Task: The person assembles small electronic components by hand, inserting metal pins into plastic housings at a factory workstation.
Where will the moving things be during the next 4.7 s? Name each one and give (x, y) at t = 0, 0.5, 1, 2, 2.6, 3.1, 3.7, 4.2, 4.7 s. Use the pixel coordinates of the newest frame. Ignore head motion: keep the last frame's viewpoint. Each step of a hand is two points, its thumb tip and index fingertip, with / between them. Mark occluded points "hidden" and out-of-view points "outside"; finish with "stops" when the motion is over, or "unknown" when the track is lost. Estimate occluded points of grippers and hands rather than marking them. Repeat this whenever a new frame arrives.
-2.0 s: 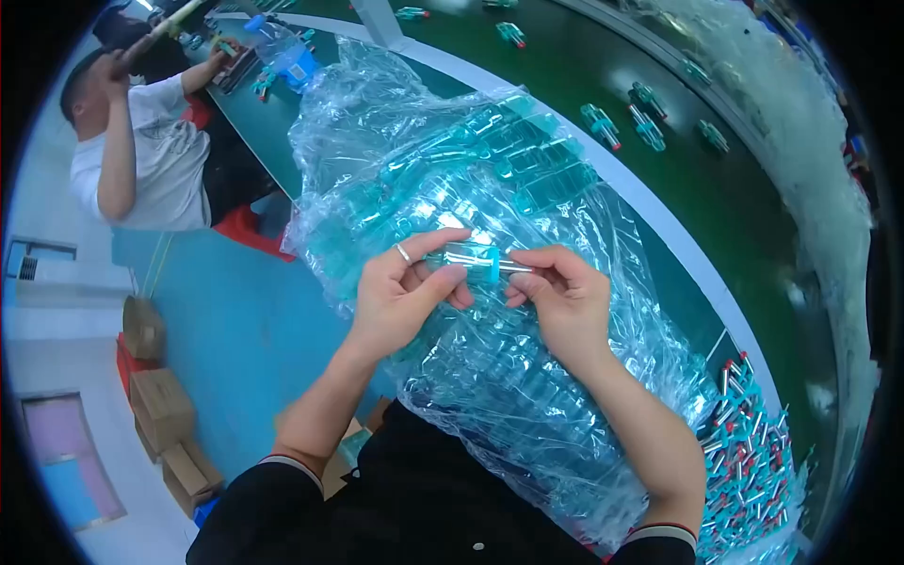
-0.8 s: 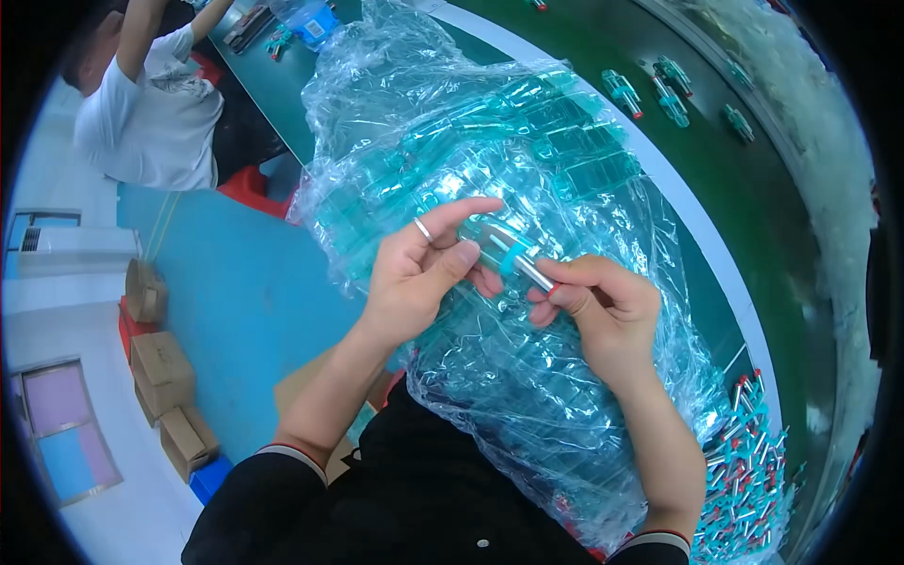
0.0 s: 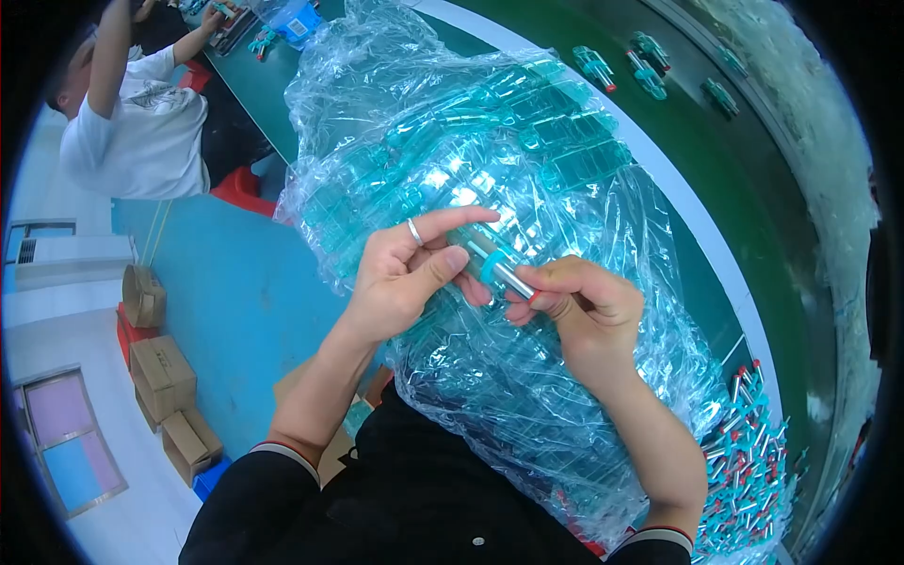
clear teal plastic housing: (479, 250) (476, 247) (470, 254) (746, 128) (735, 146) stops
metal pin with teal collar and red tip: (504, 274) (502, 270) (496, 275) (752, 151) stops
clear teal plastic housing: hidden hidden hidden hidden (384, 286) (379, 249) (612, 360) (593, 403) (573, 411)
metal pin with teal collar and red tip: hidden hidden hidden hidden hidden hidden (723, 416) (630, 419) (617, 436)
left hand: (463, 255)/(488, 213) (461, 257)/(484, 214) (461, 259)/(490, 220) (414, 346)/(426, 300) (414, 327)/(405, 298) (384, 280)/(374, 194) (610, 394)/(666, 358) (586, 431)/(630, 390) (572, 437)/(618, 403)
right hand: (532, 288)/(521, 280) (530, 289)/(518, 281) (514, 296)/(508, 275) (754, 172)/(734, 159) (540, 389)/(555, 319) (798, 341)/(797, 323) (714, 427)/(722, 415) (634, 437)/(645, 430) (629, 454)/(638, 443)

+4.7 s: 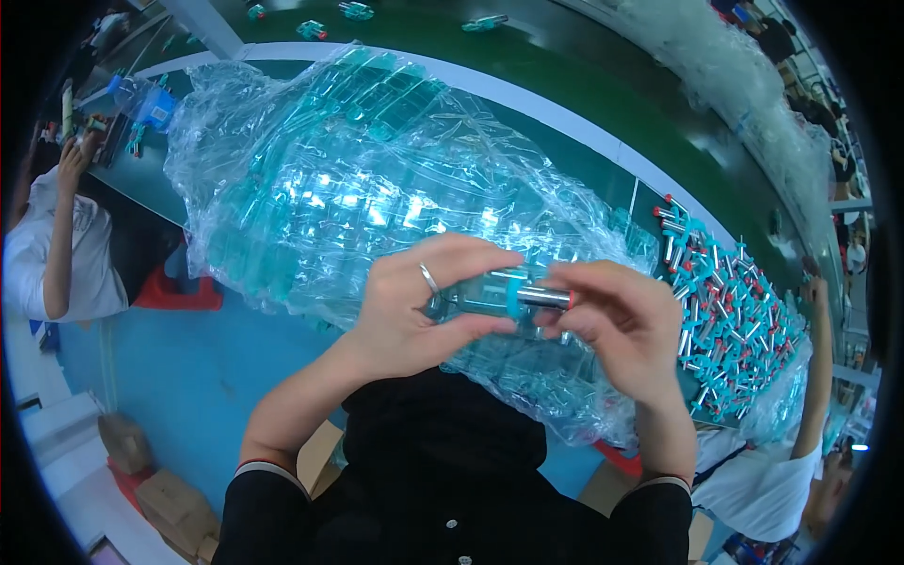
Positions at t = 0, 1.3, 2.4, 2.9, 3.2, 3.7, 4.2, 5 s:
clear teal plastic housing: (480, 295) (504, 336) (590, 172) (585, 172) (524, 223) (520, 262) (532, 247) (604, 52)
metal pin with teal collar and red tip: (537, 297) (549, 345) (607, 175) (609, 174) (567, 234) (552, 275) (552, 254) (613, 65)
left hand: (500, 325)/(514, 262) (522, 376)/(548, 307) (322, 257)/(323, 223) (351, 254)/(350, 209) (508, 245)/(536, 191) (496, 266)/(533, 231) (507, 283)/(516, 217) (299, 220)/(287, 188)
right hand: (562, 310)/(560, 291) (574, 355)/(579, 336) (604, 181)/(611, 171) (600, 177)/(606, 164) (545, 249)/(566, 218) (542, 281)/(558, 257) (561, 249)/(569, 223) (448, 288)/(424, 233)

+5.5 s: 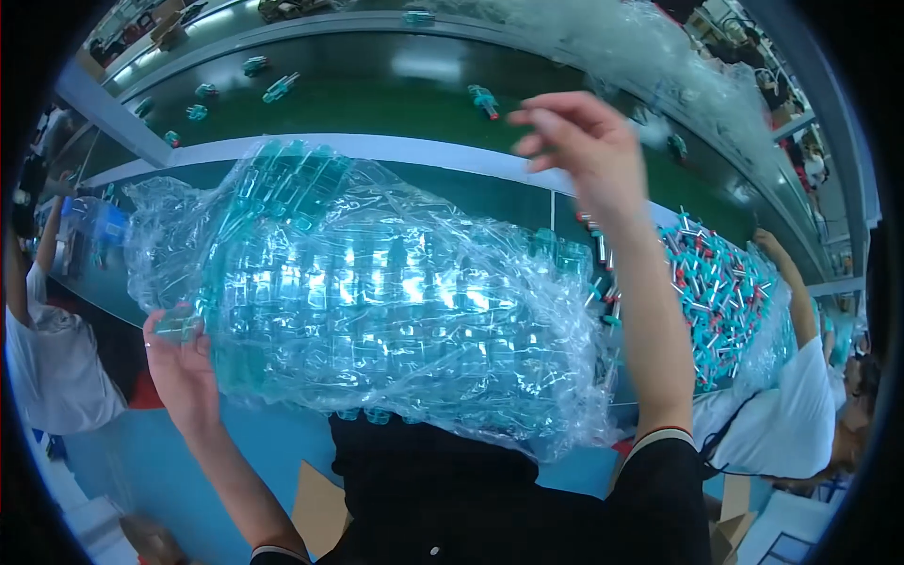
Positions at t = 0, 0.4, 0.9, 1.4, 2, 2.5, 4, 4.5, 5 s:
clear teal plastic housing: (178, 325) (299, 322) (346, 343) (340, 359) (319, 369) (350, 374) (364, 384) (371, 390) (379, 374)
metal pin with teal collar and red tip: hidden hidden hidden hidden (548, 235) (402, 347) (395, 381) (401, 387) (388, 379)
left hand: (154, 341)/(158, 311) (305, 344)/(276, 294) (367, 363)/(334, 300) (383, 371)/(369, 313) (375, 374)/(351, 318) (387, 384)/(370, 327) (407, 400)/(401, 340) (416, 404)/(410, 344) (401, 375)/(409, 327)
right hand: (537, 125)/(523, 117) (620, 206)/(614, 194) (603, 226)/(596, 217) (604, 220)/(601, 207) (566, 222)/(565, 215) (452, 328)/(437, 311) (450, 361)/(439, 353) (448, 368)/(437, 358) (416, 381)/(414, 357)

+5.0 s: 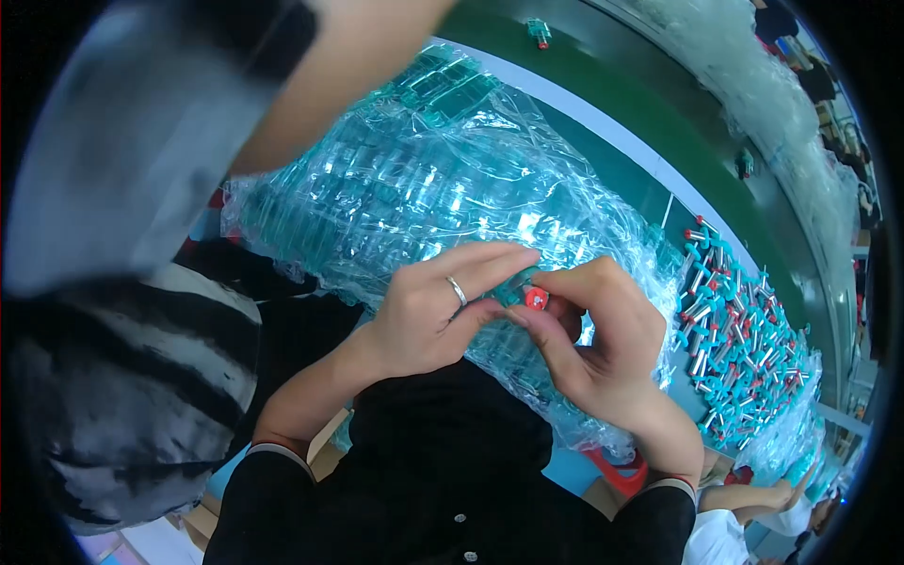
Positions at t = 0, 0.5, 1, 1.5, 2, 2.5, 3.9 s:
clear teal plastic housing: (511, 290) (530, 299) (651, 150) (664, 78) stops
metal pin with teal collar and red tip: (533, 297) (548, 315) (670, 162) (675, 88) stops
clear teal plastic housing: hidden hidden hidden (260, 247) (169, 223) (405, 254) (479, 259)
left hand: (495, 304)/(532, 257) (514, 309)/(537, 263) (332, 243)/(308, 217) (287, 246)/(279, 218) (148, 248)/(156, 207) (434, 271)/(420, 192) (513, 295)/(526, 234)
right hand: (522, 314)/(539, 287) (531, 324)/(551, 307) (677, 160)/(675, 159) (491, 295)/(471, 234) (519, 260)/(502, 219) (701, 234)/(694, 224) (563, 274)/(556, 258)

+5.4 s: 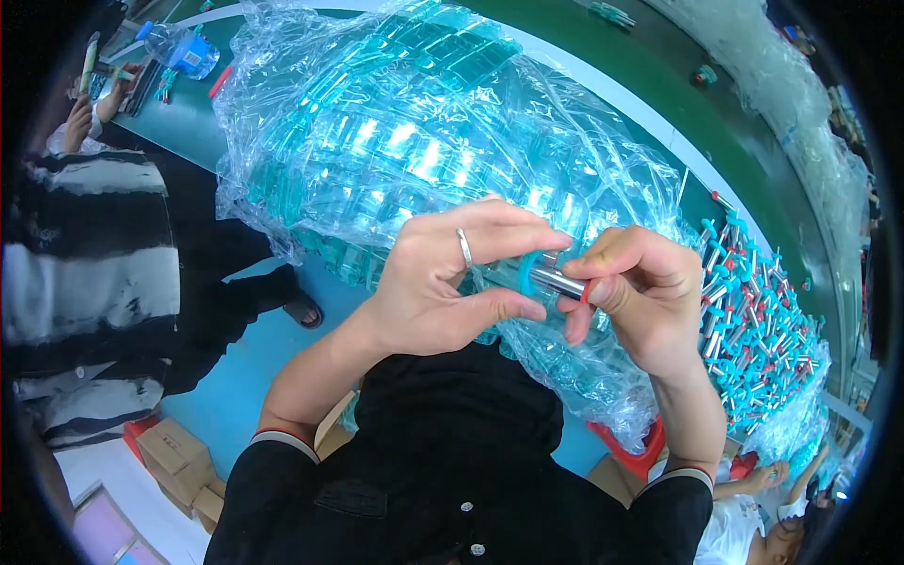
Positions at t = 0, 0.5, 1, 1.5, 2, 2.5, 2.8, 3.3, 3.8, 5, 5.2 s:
clear teal plastic housing: (503, 271) (539, 262) (577, 288) (703, 114) (693, 66) stops
metal pin with teal collar and red tip: (554, 281) (582, 279) (624, 317) (725, 122) (696, 79) stops
clear teal plastic housing: hidden hidden hidden hidden hidden (278, 56) (343, 31) (436, 129) (534, 186) (533, 237) (541, 245)
metal pin with teal collar and red tip: hidden hidden hidden hidden hidden hidden hidden hidden (670, 231) (595, 253) (598, 271)
left hand: (529, 320)/(559, 243) (525, 276)/(564, 223) (527, 278)/(582, 244) (385, 159)/(360, 110) (380, 84)/(356, 65) (267, 41)/(276, 53) (302, 33)/(331, 24) (422, 131)/(435, 71) (539, 228)/(547, 145) (532, 281)/(563, 207) (533, 290)/(572, 215)
right hand: (580, 286)/(576, 275) (561, 310)/(574, 262) (578, 304)/(593, 284) (730, 122)/(728, 118) (544, 262)/(535, 194) (533, 264)/(524, 201) (686, 181)/(675, 160) (702, 236)/(711, 242) (666, 240)/(672, 220) (597, 280)/(609, 244) (630, 296)/(617, 257)

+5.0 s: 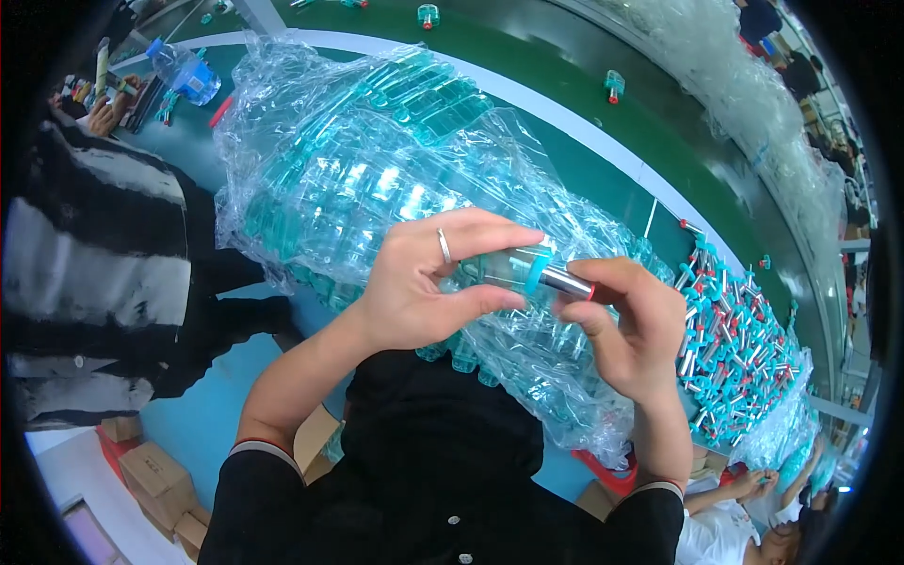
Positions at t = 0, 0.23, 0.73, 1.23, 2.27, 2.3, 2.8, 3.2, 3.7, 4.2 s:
clear teal plastic housing: (506, 268) (513, 275) (503, 292) (499, 301) (521, 302) (521, 300) (531, 304) (536, 300) (575, 254) (633, 109)
metal pin with teal collar and red tip: (561, 280) (563, 294) (550, 305) (541, 312) (549, 304) (540, 307) (552, 316) (555, 315) (609, 238) (645, 103)
left hand: (506, 308)/(533, 241) (507, 316)/(540, 247) (514, 334)/(545, 268) (517, 344)/(547, 281) (516, 323)/(552, 268) (513, 316)/(551, 265) (511, 312)/(554, 284) (515, 304)/(559, 280) (477, 278)/(483, 217) (453, 144)/(426, 121)
right hand: (565, 305)/(575, 272) (595, 316)/(582, 283) (579, 317)/(569, 303) (572, 318)/(560, 306) (563, 320)/(557, 300) (556, 325)/(553, 299) (539, 324)/(557, 304) (537, 319)/(561, 308) (612, 235)/(618, 233) (534, 287)/(530, 226)

